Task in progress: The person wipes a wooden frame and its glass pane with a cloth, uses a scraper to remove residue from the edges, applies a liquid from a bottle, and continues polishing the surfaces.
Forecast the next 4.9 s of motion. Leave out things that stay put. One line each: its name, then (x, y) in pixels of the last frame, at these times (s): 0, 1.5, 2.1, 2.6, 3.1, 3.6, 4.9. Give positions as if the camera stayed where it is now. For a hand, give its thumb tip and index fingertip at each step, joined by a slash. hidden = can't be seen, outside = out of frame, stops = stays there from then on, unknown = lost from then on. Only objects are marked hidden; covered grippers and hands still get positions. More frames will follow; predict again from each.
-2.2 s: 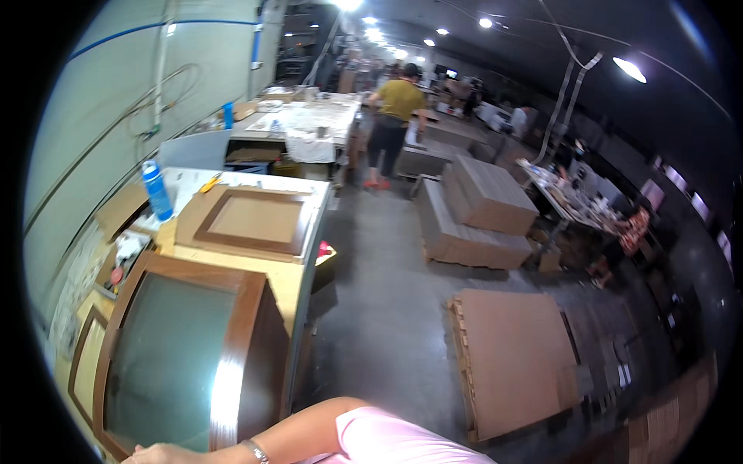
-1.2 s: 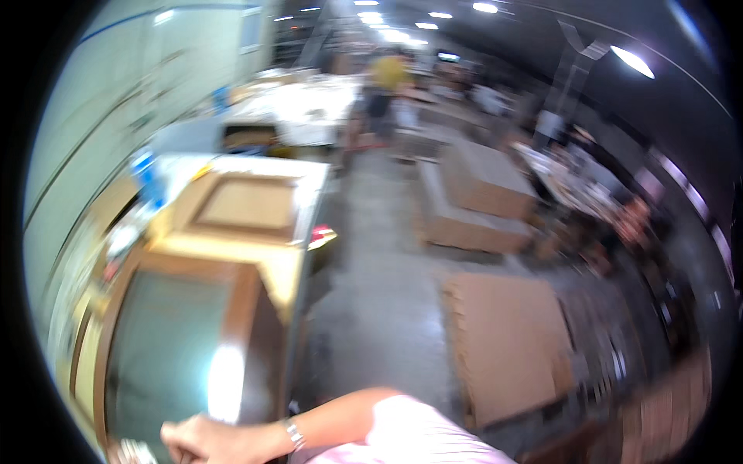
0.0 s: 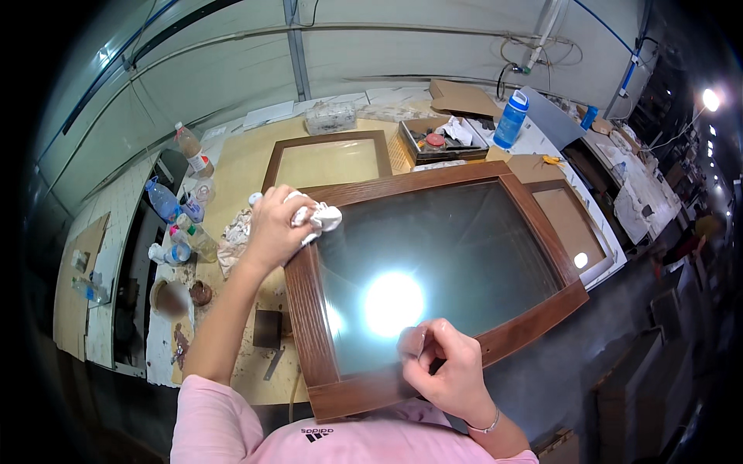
wooden frame with glass pane: (430, 278) (408, 282) (416, 286) (419, 286) (424, 282) (416, 282) (408, 290)
stained white cloth: (316, 218) (311, 271) (313, 274) (305, 363) (279, 273) (312, 366) (288, 385)
small scraper with brown tip: (412, 341) (433, 342) (431, 340) (419, 347) (411, 348) (416, 343) (430, 330)
left hand: (316, 234)/(313, 217) (311, 263)/(315, 245) (318, 277)/(307, 284) (329, 327)/(324, 323) (309, 230)/(307, 226) (322, 386)/(328, 384) (293, 401)/(295, 395)
right hand: (413, 357)/(417, 341) (429, 355)/(432, 343) (424, 353)/(428, 346) (418, 356)/(424, 348) (409, 361)/(417, 349) (413, 353)/(420, 344) (423, 345)/(425, 331)

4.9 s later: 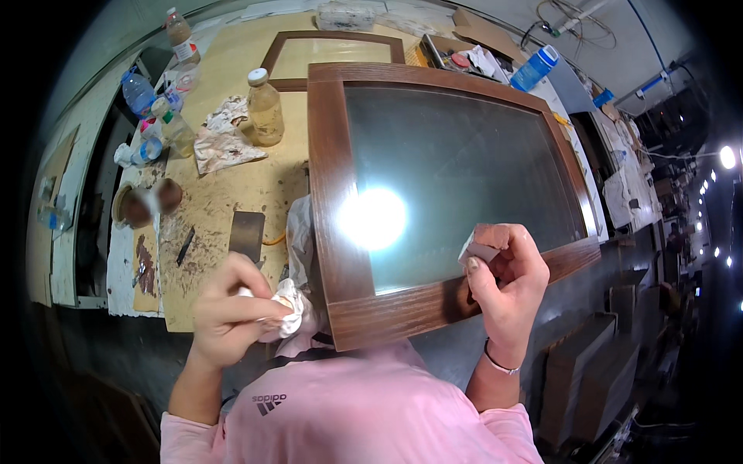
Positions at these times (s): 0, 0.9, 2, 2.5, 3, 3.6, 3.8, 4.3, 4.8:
wooden frame with glass pane: (455, 191) (512, 181) (527, 168) (529, 164) (527, 160) (530, 161) (529, 162) (543, 169) (568, 177)
stained white cloth: (286, 309) (386, 331) (554, 266) (559, 261) (560, 259) (560, 262) (555, 263) (551, 264) (557, 261)
small scraper with brown tip: (483, 242) (615, 183) (537, 103) (529, 97) (545, 107) (557, 145) (558, 128) (589, 233) (608, 251)
left hand: (291, 330)/(297, 323) (384, 359)/(378, 327) (558, 261)/(555, 256) (563, 258)/(560, 255) (565, 258)/(561, 255) (564, 261)/(560, 257) (558, 264)/(554, 253) (552, 260)/(550, 255) (558, 250)/(555, 246)
right hand: (470, 260)/(477, 243) (615, 185)/(609, 166) (537, 110)/(537, 100) (530, 101)/(529, 92) (542, 114)/(543, 107) (557, 145)/(557, 136) (558, 139)/(558, 129) (586, 230)/(591, 227) (600, 258)/(613, 243)

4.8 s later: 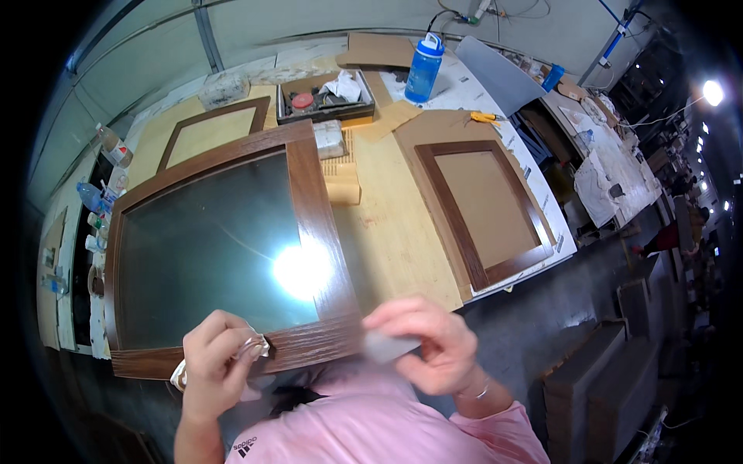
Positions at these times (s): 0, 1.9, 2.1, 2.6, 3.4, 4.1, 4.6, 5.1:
wooden frame with glass pane: (215, 253) (181, 236) (181, 236) (187, 257) (185, 255) stops
stained white cloth: (226, 357) (266, 313) (257, 285) (266, 290) (323, 131) (307, 117) stops
small scraper with brown tip: (388, 345) (322, 360) (343, 319) (156, 286) (173, 310) (180, 309) stops
left hand: (250, 342)/(243, 338) (320, 228)/(339, 198) (296, 327)/(308, 247) (165, 311)/(170, 295) (176, 332)/(183, 323) (184, 338)/(180, 329) stops
right hand: (385, 352)/(375, 335) (317, 373)/(316, 333) (326, 343)/(330, 300) (305, 261)/(309, 240) (319, 124)/(318, 119) (291, 127)/(294, 125) (302, 127)/(299, 125) (299, 125)/(297, 124)

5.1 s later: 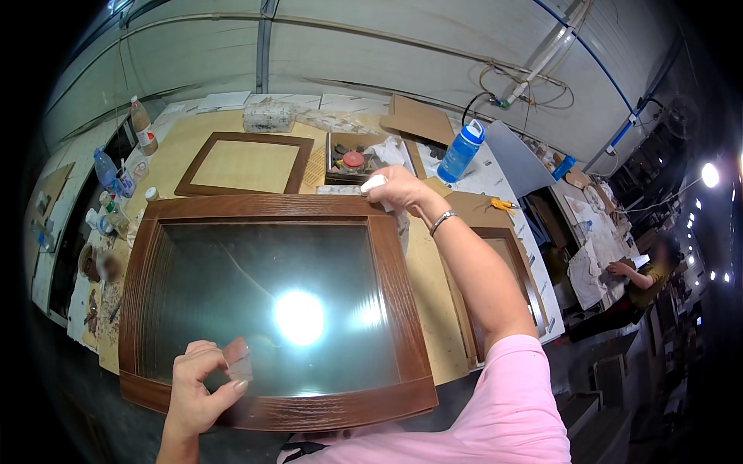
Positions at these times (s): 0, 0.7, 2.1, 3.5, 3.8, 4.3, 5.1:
stained white cloth: (378, 188) (379, 188) (393, 242) (399, 222) (416, 333) (455, 367) (441, 429)
small scraper with brown tip: (238, 360) (238, 360) (233, 359) (227, 351) (227, 357) (239, 359) (80, 301)
left hand: (242, 386)/(226, 377) (242, 387)/(226, 378) (245, 389)/(221, 377) (241, 376)/(220, 371) (240, 385)/(217, 378) (246, 389)/(222, 378) (91, 318)/(91, 320)
right hand: (368, 196)/(365, 193) (371, 197)/(367, 194) (387, 216)/(395, 216) (385, 181)/(385, 185) (430, 373)/(411, 374) (467, 353)/(456, 346) (498, 391)/(497, 379)

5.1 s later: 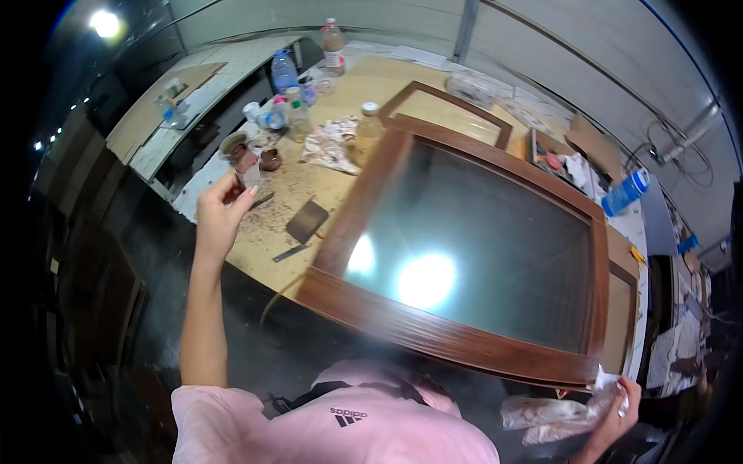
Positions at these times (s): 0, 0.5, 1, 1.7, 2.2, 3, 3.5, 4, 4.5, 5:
wooden frame with glass pane: (470, 249) (470, 249) (477, 264) (473, 253) (483, 245) (481, 259) (483, 257) (467, 260) (478, 277) (474, 278)
stained white cloth: (563, 412) (526, 415) (557, 405) (563, 399) (562, 401) (561, 397) (559, 398) (630, 282) (590, 222) (586, 235)
small scraper with brown tip: (248, 172) (236, 216) (464, 265) (581, 335) (582, 352) (587, 289) (578, 209) (506, 148) (520, 157) (518, 157)
left hand: (257, 194)/(253, 196) (242, 218)/(240, 216) (448, 270)/(481, 243) (568, 330)/(588, 336) (569, 336)/(585, 348) (577, 278)/(590, 285) (570, 202)/(582, 203) (503, 145)/(509, 139) (513, 156)/(519, 151) (512, 155)/(519, 149)
right hand: (620, 388)/(621, 380) (571, 401)/(573, 388) (551, 389)/(576, 364) (525, 382)/(546, 371) (528, 386)/(547, 372) (528, 377)/(545, 368) (527, 379)/(545, 369) (643, 225)/(644, 224) (585, 226)/(590, 220) (585, 236)/(591, 234)

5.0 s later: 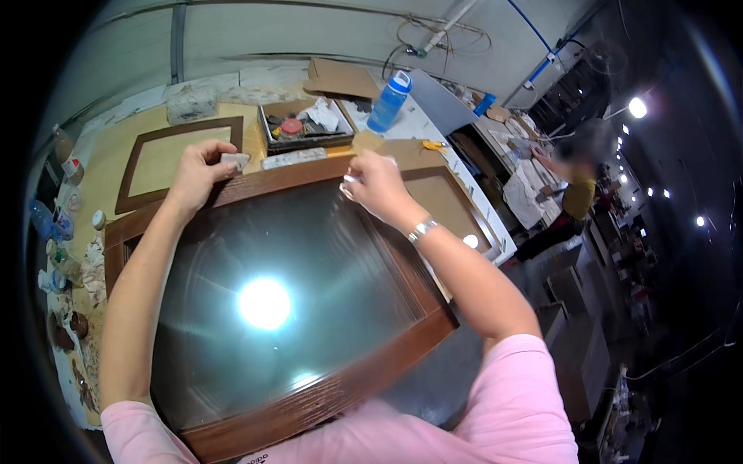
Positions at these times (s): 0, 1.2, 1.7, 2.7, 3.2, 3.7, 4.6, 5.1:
wooden frame with glass pane: (276, 302) (279, 282) (279, 282) (266, 291) (267, 299) (266, 295) (263, 297) (261, 304)
stained white cloth: (349, 186) (354, 433) (177, 347) (240, 195) (287, 188) (299, 167) (282, 203) (206, 218)
small scraper with brown tip: (234, 162) (94, 411) hidden hidden hidden hidden hidden hidden
left hand: (227, 166)/(231, 154) (101, 406)/(104, 407) (158, 319)/(143, 232) (275, 189)/(275, 182) (353, 181)/(349, 162) (349, 160)/(336, 143) (312, 222)/(327, 197) (173, 290)/(158, 208)
right hand: (348, 188)/(354, 182) (372, 372)/(387, 351) (352, 225)/(358, 203) (378, 259)/(392, 227) (377, 258)/(391, 227) (374, 261)/(389, 228) (378, 259)/(391, 225) (367, 257)/(366, 201)

